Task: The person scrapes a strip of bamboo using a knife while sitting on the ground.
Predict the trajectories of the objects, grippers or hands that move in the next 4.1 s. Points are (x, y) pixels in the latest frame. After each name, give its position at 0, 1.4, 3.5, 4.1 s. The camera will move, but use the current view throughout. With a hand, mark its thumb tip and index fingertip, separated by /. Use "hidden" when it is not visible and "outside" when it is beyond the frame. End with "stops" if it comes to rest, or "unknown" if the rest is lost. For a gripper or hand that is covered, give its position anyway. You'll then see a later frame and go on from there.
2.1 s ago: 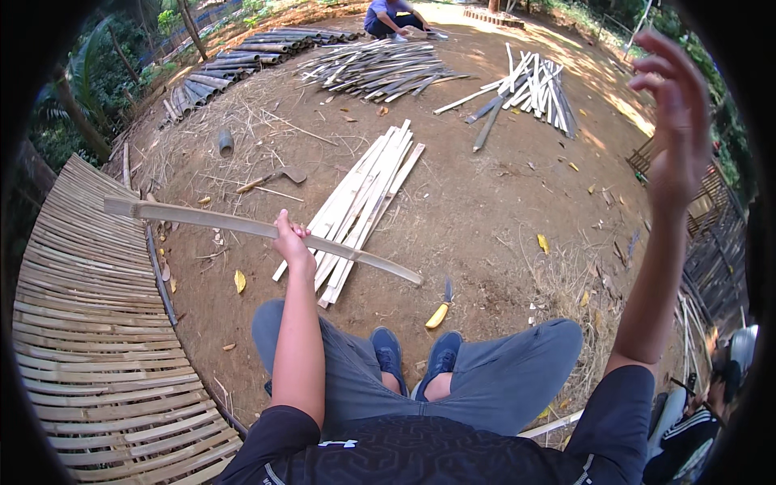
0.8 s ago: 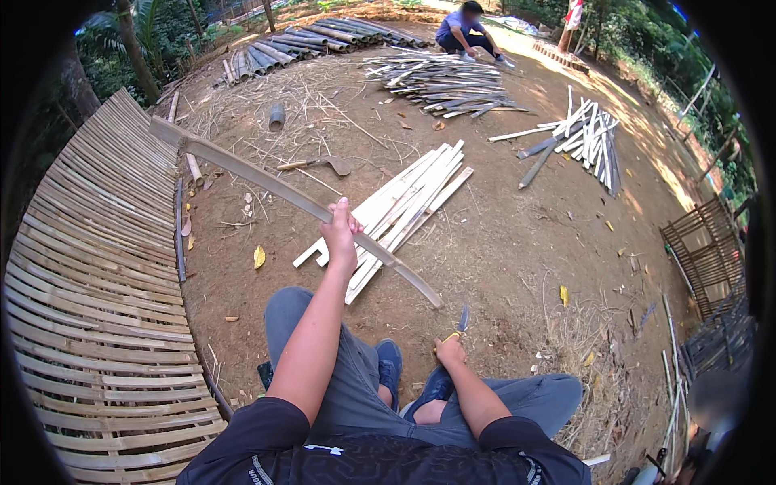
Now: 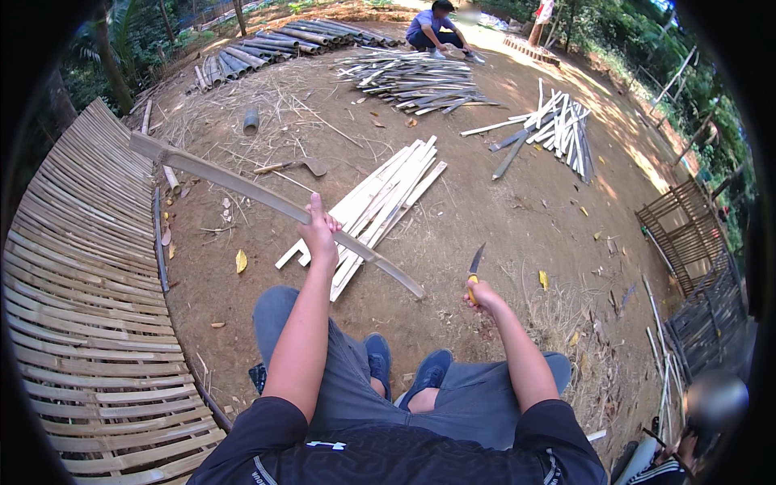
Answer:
yellow-handled knife: (473, 275) (450, 286) stops
left hand: (314, 195)/(320, 214) (334, 204)/(333, 220) unknown
right hand: (467, 281)/(466, 290) (446, 297)/(447, 299) stops

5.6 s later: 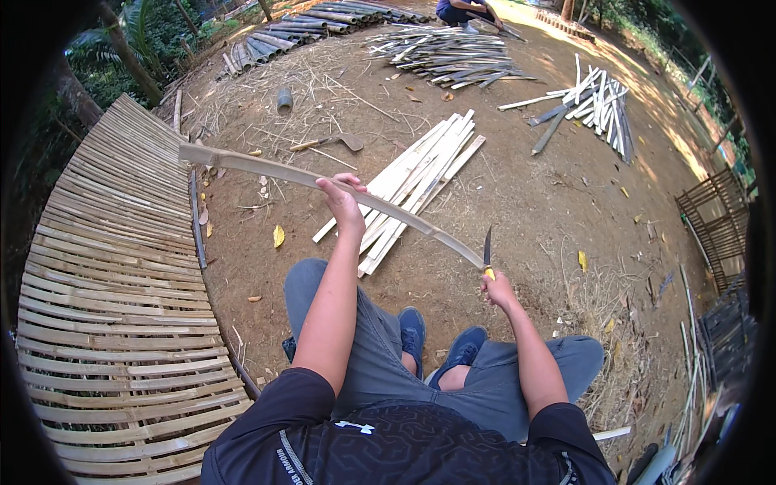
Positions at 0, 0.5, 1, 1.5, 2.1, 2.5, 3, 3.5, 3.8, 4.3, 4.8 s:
long bamboo strip: (354, 194) (354, 208) (363, 215) (367, 220) (356, 219) (355, 223) (357, 222) (361, 221) (345, 223) stops
yellow-handled knife: (487, 266) (441, 257) (429, 253) (453, 271) (452, 269) (436, 269) (448, 266) (458, 272) (439, 268) (438, 266) (452, 269)
left hand: (315, 180)/(347, 178) (331, 181)/(343, 193) (327, 189)/(331, 198) (327, 189)/(334, 198) (312, 196)/(318, 207) (308, 199)/(314, 208) (308, 196)/(314, 203) (310, 193)/(319, 199) (298, 199)/(302, 203) (302, 197)/(313, 199) (304, 191)/(311, 193)
right hand: (484, 276)/(486, 276) (443, 267)/(452, 263) (434, 265)/(441, 266) (456, 277)/(462, 277) (453, 281)/(458, 280) (451, 285)/(453, 281) (457, 281)/(459, 276) (463, 284)/(466, 279) (455, 285)/(457, 279) (458, 283)/(460, 279) (475, 285)/(475, 284)

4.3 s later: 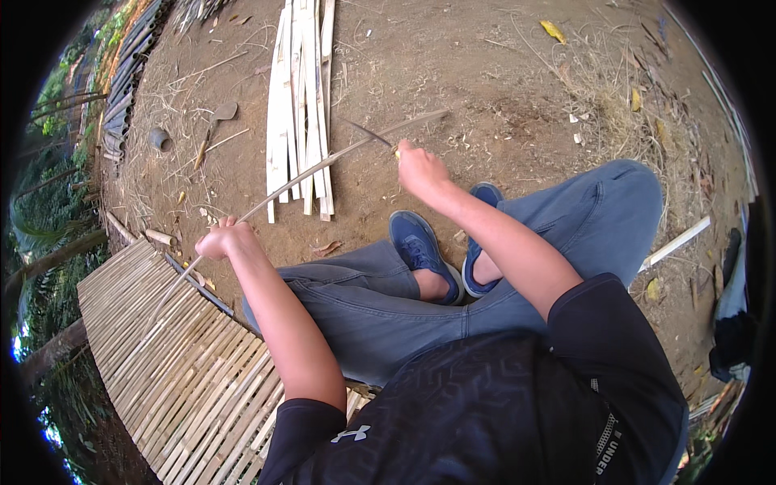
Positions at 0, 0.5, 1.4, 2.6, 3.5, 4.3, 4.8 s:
long bamboo strip: (266, 201) (263, 202) (260, 193) (281, 146) (277, 159) (251, 167) (275, 157)
yellow-handled knife: (392, 147) (411, 134) (462, 108) (454, 199) stops
left hand: (205, 239)/(215, 227) (199, 236)/(211, 222) (189, 216)/(204, 223) (200, 207)/(212, 184) (193, 196)/(219, 178) (215, 172)/(230, 171) (224, 169)/(229, 172)
right hand: (420, 158)/(419, 149) (443, 143)/(443, 139) (463, 120)/(474, 116) (420, 98)/(401, 71) (468, 92)/(453, 106) (450, 122)/(472, 125) (458, 137)/(456, 113)

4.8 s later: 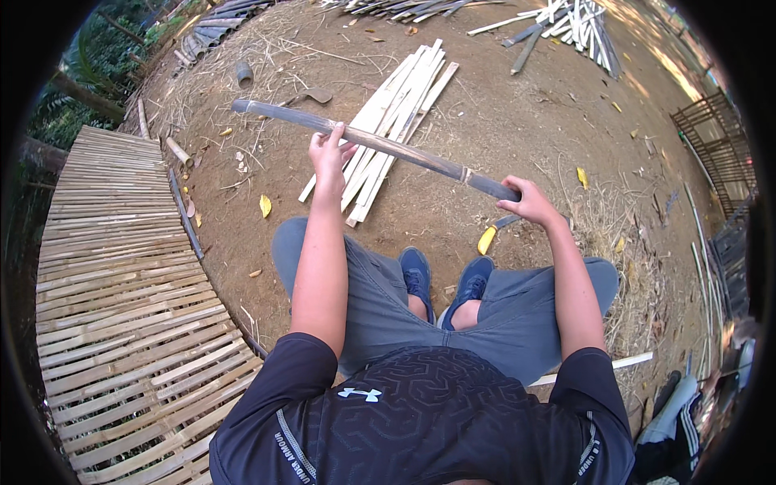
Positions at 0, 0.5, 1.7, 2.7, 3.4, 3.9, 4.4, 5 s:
long bamboo strip: (382, 144) (341, 153) (341, 154) (369, 158) (373, 160) (361, 161) stops
yellow-handled knife: (495, 229) (495, 229) (502, 215) (478, 189) (492, 227) stops
left hand: (341, 124)/(338, 130) (283, 130)/(308, 137) (302, 119)/(319, 132) (310, 115)/(325, 128) (325, 119)/(329, 132) (319, 123)/(324, 135) (326, 119)/(328, 132) (327, 126)/(331, 139)
right hand: (499, 204)/(503, 191) (454, 185)/(458, 171) (500, 209)/(498, 216) (477, 200)/(477, 205) (529, 189)/(529, 182) (568, 219)/(565, 215) (553, 154)/(549, 153) (491, 232)/(501, 230)

